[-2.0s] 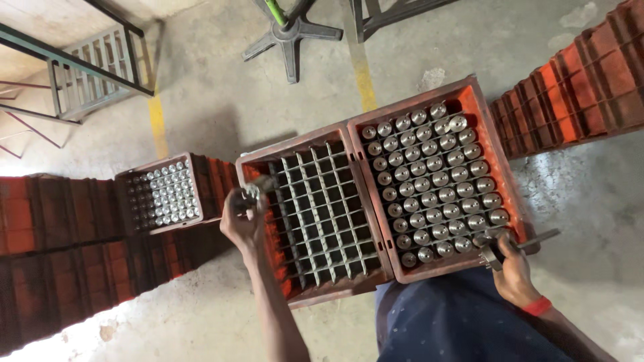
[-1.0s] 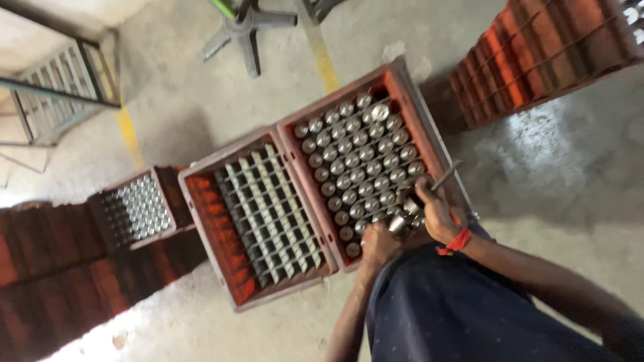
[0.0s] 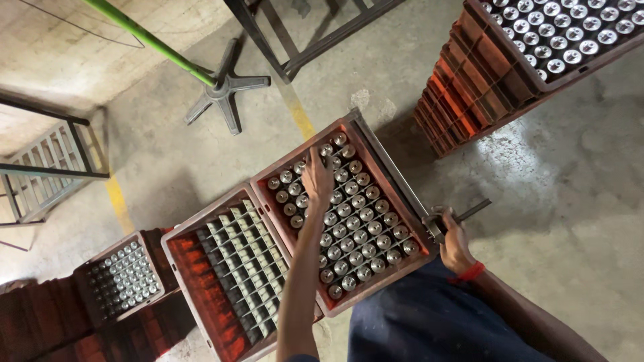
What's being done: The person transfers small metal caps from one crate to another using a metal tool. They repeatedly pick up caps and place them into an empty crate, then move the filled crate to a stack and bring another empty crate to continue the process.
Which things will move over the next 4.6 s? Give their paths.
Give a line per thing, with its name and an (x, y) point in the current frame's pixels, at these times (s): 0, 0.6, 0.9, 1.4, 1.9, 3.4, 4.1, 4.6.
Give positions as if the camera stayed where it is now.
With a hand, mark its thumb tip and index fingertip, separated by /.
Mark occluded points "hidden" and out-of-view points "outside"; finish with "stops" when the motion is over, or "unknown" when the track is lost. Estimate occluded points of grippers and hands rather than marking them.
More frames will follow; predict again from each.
metal hand tool with rod: (451, 220) (403, 300) (390, 298) (392, 277) (445, 183) (505, 147) (605, 14) outside
red crate full of metal caps: (344, 214) (344, 214) (345, 212) (346, 214) (391, 225) (418, 193) (517, 75) (557, 36)
left hand: (326, 156)/(316, 145) (379, 284)/(371, 260) (361, 314)/(351, 292) (367, 291)/(369, 281) (332, 280)/(311, 287) unknown
right hand: (449, 209)/(434, 211) (396, 300)/(396, 304) (378, 287)/(375, 287) (376, 269)/(378, 274) (443, 205)/(457, 201) (503, 158)/(507, 144) (597, 37)/(602, 33) outside

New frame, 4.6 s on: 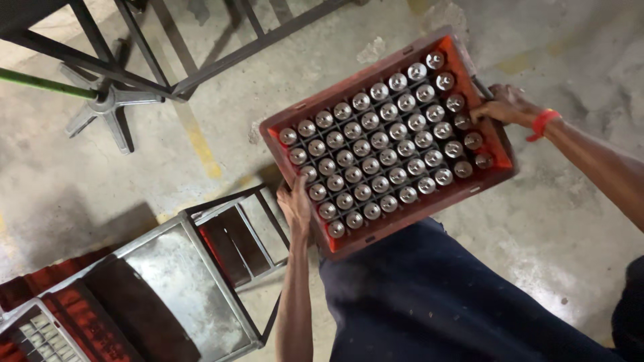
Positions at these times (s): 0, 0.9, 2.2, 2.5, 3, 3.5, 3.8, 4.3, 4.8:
metal hand tool with rod: (485, 94) (544, 103) (286, 344) (226, 324) (172, 310) (275, 276) (273, 275) (275, 265) outside
red crate full of metal caps: (387, 143) (333, 286) stops
empty red crate with grid dividers: (45, 332) (45, 332) (45, 332) (45, 332) (94, 346) (178, 305) (179, 308) (183, 313) (183, 313)
left hand: (302, 174)/(301, 172) (264, 219)/(259, 205) outside outside outside outside/(180, 351) outside/(188, 353) outside outside
right hand: (468, 117)/(485, 109) (506, 100)/(517, 95) (291, 361)/(298, 352) (203, 330)/(220, 339) (163, 322)/(179, 304) (264, 283)/(278, 278) (262, 282)/(274, 275) (264, 266)/(271, 256) outside

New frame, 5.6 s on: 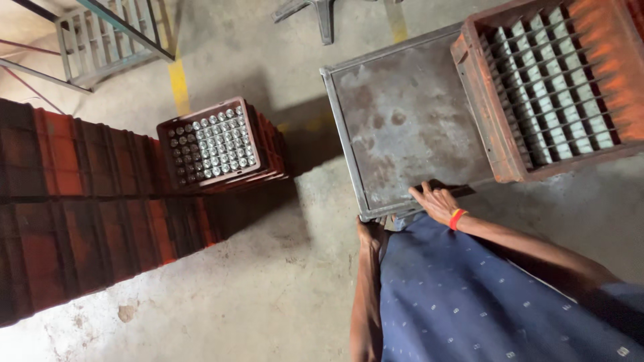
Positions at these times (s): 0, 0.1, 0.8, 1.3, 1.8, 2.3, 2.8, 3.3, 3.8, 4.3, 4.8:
metal hand tool with rod: (451, 191) (450, 191) (586, 167) (610, 107) (589, 111) (618, 102) (428, 238) (339, 263) (293, 175) (275, 151) (288, 199)
empty red crate with grid dividers: (551, 85) (551, 85) (551, 85) (534, 88) (536, 87) (552, 81) (531, 106) stops
red crate full of metal caps: (208, 144) (208, 144) (208, 144) (208, 144) (208, 144) (208, 144) (208, 144) (208, 144) (208, 144) (207, 149) (226, 172)
left hand: (353, 206)/(369, 193) (351, 206)/(369, 192) (409, 213)/(408, 210) (473, 161)/(448, 150) (468, 161)/(446, 146) (473, 168)/(442, 157) (338, 297)/(348, 276) (290, 285)/(298, 254) (287, 309)/(292, 310) (233, 275)/(239, 275) (200, 196)/(193, 191)
right hand: (424, 198)/(406, 180) (423, 196)/(404, 178) (569, 155)/(565, 161) (595, 110)/(605, 78) (583, 115)/(592, 84) (610, 102)/(627, 69) (425, 240)/(427, 241) (341, 275)/(346, 269) (272, 174)/(290, 191) (262, 158)/(277, 155) (269, 199)/(286, 198)

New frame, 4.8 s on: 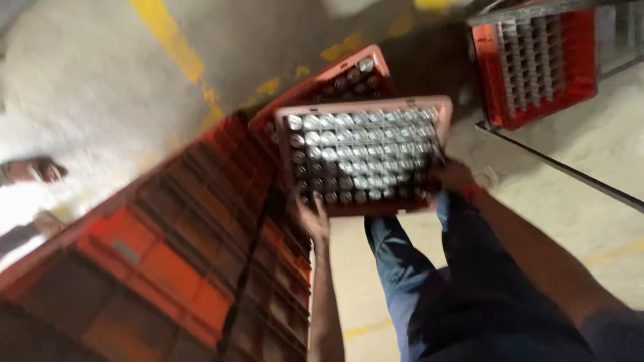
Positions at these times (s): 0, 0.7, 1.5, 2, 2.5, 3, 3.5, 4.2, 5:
metal hand tool with rod: (441, 161) hidden hidden hidden hidden outside outside outside outside
red crate full of metal caps: (362, 158) (381, 202) outside outside outside outside outside outside outside
left hand: (316, 191)/(300, 185) (305, 183)/(290, 178) outside/(577, 43) outside outside outside/(594, 152) outside/(576, 163) (619, 200)/(573, 198) (625, 202)/(590, 198)
right hand: (416, 169)/(428, 156) (444, 214)/(448, 207) outside outside outside outside outside outside outside

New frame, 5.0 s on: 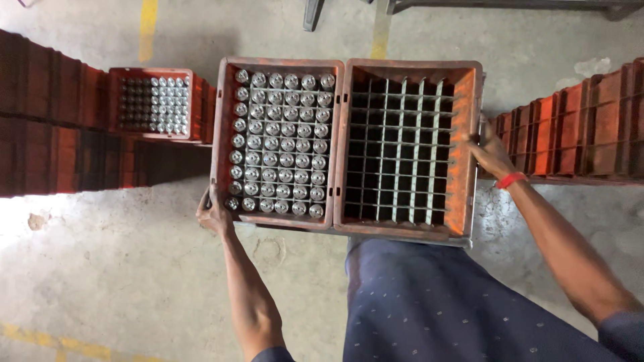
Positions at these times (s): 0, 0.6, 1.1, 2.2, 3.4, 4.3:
metal hand tool with rod: (482, 131) (481, 134) (471, 131) (393, 224) (400, 208) (411, 211)
shiny cylindrical metal cap: (316, 211) (316, 211) (316, 211) (316, 206) (379, 228) (348, 212)
left hand: (212, 184)/(211, 185) (215, 186)/(212, 188) (239, 186)/(219, 180) (313, 208)/(318, 200) (386, 241)/(381, 229) (306, 206)/(303, 187)
right hand: (464, 137)/(478, 111) (458, 141)/(466, 127) (458, 132)/(471, 118) (386, 213)/(376, 219) (380, 205)/(377, 200) (401, 200)/(401, 195)

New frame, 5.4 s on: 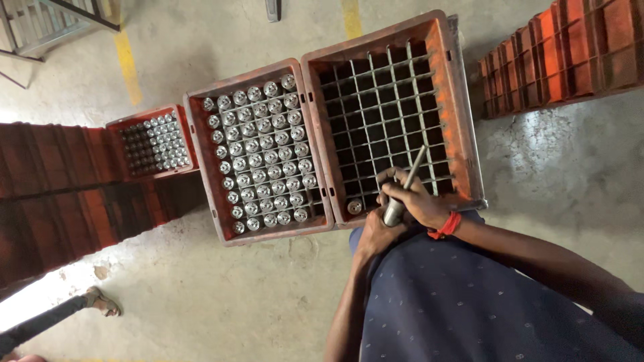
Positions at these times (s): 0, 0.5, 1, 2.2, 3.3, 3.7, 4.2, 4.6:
metal hand tool with rod: (406, 179) (430, 178) (417, 181) (417, 179) (433, 189) (413, 177) (440, 169) (456, 178)
shiny cylindrical metal cap: (393, 211) (373, 202) (373, 202) (373, 202) (373, 202) (373, 202) (373, 202) hidden
shiny cylindrical metal cap: (309, 181) (309, 181) (313, 177) (399, 208) (394, 198) stops
shiny cylindrical metal cap: (305, 166) (305, 166) (305, 166) (305, 166) (287, 179) (378, 204) (407, 199) (412, 196)
left hand: (405, 223)/(399, 211) (358, 217)/(365, 203) (316, 185)/(307, 171) (414, 215)/(401, 204) (303, 183)/(287, 171) (389, 204)/(381, 196) (418, 210)/(406, 191) (375, 202)/(378, 194)
right hand: (387, 187)/(383, 183) (419, 168)/(418, 164) (404, 173)/(402, 168) (400, 176)/(396, 170) (418, 181)/(416, 177) (395, 172)/(392, 168) (426, 161)/(424, 157) (447, 167)/(444, 161)

